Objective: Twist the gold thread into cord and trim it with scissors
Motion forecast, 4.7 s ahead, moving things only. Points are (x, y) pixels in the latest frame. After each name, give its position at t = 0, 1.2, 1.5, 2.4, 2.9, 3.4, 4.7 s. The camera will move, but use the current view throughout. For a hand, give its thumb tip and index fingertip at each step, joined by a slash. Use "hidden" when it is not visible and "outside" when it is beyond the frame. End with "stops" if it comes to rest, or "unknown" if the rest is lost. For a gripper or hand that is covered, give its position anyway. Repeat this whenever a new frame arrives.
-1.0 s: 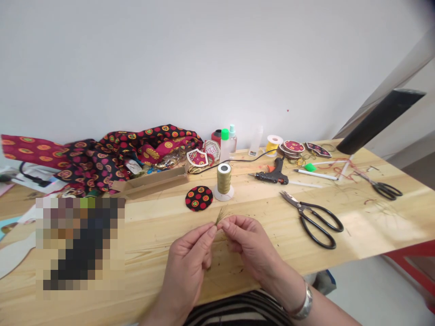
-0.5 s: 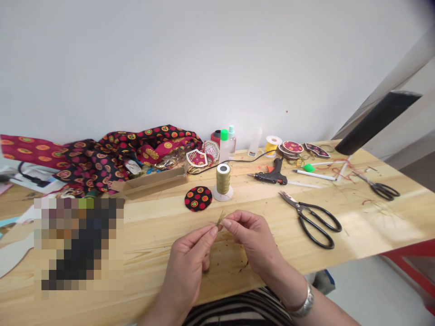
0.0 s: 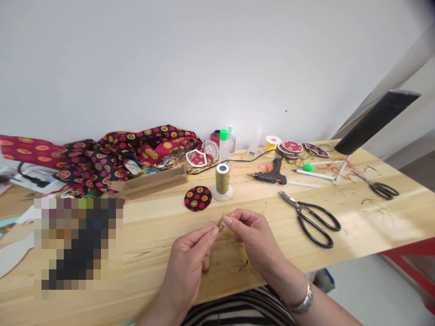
bundle of gold thread strands: (219, 225) (215, 225) (218, 227) (222, 231) (223, 229) (227, 231) (206, 224)
left hand: (217, 228)/(222, 227) (214, 227)/(218, 224) (217, 230)/(220, 227) (223, 235)/(226, 232) (218, 229)/(227, 233) (225, 233)/(231, 236) (207, 223)/(210, 220)
right hand: (225, 218)/(226, 227) (234, 212)/(229, 222) (221, 234)/(218, 233) (224, 229)/(226, 236) (228, 224)/(230, 233) (229, 222)/(231, 231) (212, 230)/(202, 230)

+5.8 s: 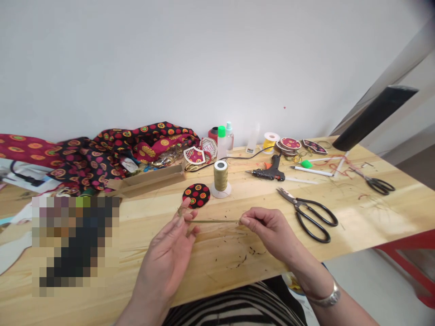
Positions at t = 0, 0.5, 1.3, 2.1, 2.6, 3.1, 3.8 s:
bundle of gold thread strands: (213, 222) (217, 237) (207, 231) (215, 233) (210, 230) (196, 226) (207, 228)
large black-handled scissors: (305, 211) (305, 211) (305, 211) (302, 208) (303, 211) (293, 222) (257, 265)
left hand: (185, 218)/(187, 212) (168, 224)/(174, 214) (220, 246)/(238, 233) (217, 233)/(221, 241) (213, 229)/(216, 233) (201, 213)/(203, 215) (212, 225)/(215, 225)
right hand: (241, 219)/(243, 230) (240, 226)/(240, 236) (233, 236)/(226, 248) (302, 213)/(301, 207) (316, 220)/(310, 209) unknown

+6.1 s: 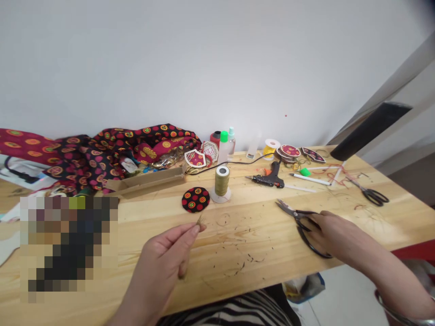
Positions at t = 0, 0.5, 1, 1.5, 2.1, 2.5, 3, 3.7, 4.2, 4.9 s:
bundle of gold thread strands: (198, 224) (203, 222) (205, 220) (213, 217) (214, 219) (216, 222) (210, 217) (222, 229) (228, 235) (213, 216)
left hand: (198, 227)/(201, 227) (205, 223)/(208, 225) (209, 222)/(211, 224) (215, 220)/(216, 221) (216, 222)/(217, 225) (221, 226)/(223, 231) (215, 221)/(218, 222) (221, 232)/(227, 229) (227, 241)/(235, 237) (218, 217)/(223, 218)
right hand: (310, 224)/(312, 229) (228, 213)/(225, 215) (234, 213)/(235, 219) (255, 209)/(254, 215) (238, 223)/(238, 218) (240, 226)/(230, 230) (238, 232)/(231, 240) (233, 223)/(228, 234) (235, 218)/(236, 223) (230, 244)/(231, 243)

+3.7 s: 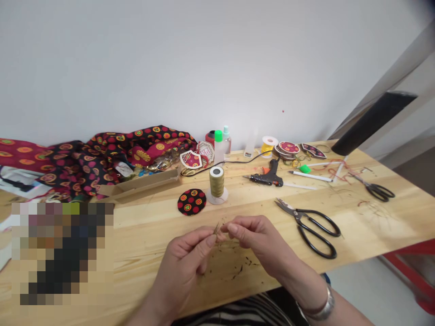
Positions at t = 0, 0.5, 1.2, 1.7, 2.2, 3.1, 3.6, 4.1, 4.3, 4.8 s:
bundle of gold thread strands: (216, 233) (223, 239) (207, 220) (222, 226) (224, 229) (227, 246) (224, 238) (227, 237) (227, 236) (221, 232)
left hand: (215, 236)/(222, 232) (222, 246)/(230, 241) (212, 221)/(219, 221) (224, 230)/(228, 241) (225, 235)/(226, 254) (229, 244)/(224, 270) (221, 235)/(230, 242) (225, 240)/(229, 248) (228, 242)/(228, 255) (223, 238)/(225, 243)
right hand: (227, 226)/(222, 239) (229, 221)/(230, 226) (223, 250)/(224, 249) (227, 228)/(227, 228) (226, 226)/(228, 229) (231, 247)/(226, 242) (230, 231)/(232, 236) (229, 225)/(232, 233) (228, 226)/(233, 233) (236, 221)/(235, 226)

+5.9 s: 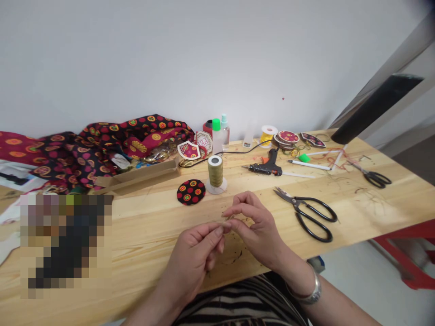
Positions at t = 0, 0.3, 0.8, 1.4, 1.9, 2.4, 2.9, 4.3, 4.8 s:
bundle of gold thread strands: (224, 225) (224, 223) (222, 222) (224, 224) (223, 224) (222, 225) (227, 222) (260, 204) (269, 202)
left hand: (228, 226)/(231, 234) (227, 227)/(228, 241) (225, 226)/(226, 234) (225, 225)/(226, 240) (223, 225)/(224, 240) (221, 229)/(222, 247) (223, 228)/(225, 243) (216, 218)/(224, 222) (211, 217)/(216, 218)
right hand: (228, 218)/(225, 218) (232, 213)/(231, 218) (243, 200)/(238, 204) (225, 228)/(221, 223) (224, 228)/(221, 223) (224, 228)/(227, 234) (228, 214)/(237, 224) (282, 175)/(287, 185) (283, 182)/(287, 192)

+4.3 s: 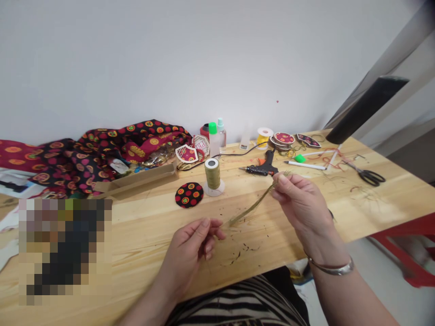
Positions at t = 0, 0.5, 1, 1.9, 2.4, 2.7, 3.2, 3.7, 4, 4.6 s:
bundle of gold thread strands: (256, 205) (264, 202) (264, 205) (239, 228) (231, 230) (231, 233) (228, 234) (229, 233) (229, 233) (211, 218)
left hand: (213, 220)/(222, 224) (209, 219)/(214, 220) (198, 217)/(199, 215) (236, 223)/(236, 209) (226, 219)/(231, 226) (224, 213)/(228, 222) (222, 212)/(226, 220) (224, 215)/(226, 232) (223, 218)/(222, 235) (206, 208)/(211, 211)
right hand: (276, 176)/(281, 186) (277, 182)/(281, 193) (272, 187)/(276, 196) (225, 209)/(238, 218) (224, 208)/(231, 219) (237, 193)/(234, 193) (246, 191)/(243, 201) (238, 199)/(233, 199) (245, 191)/(240, 192) (230, 209)/(221, 199)

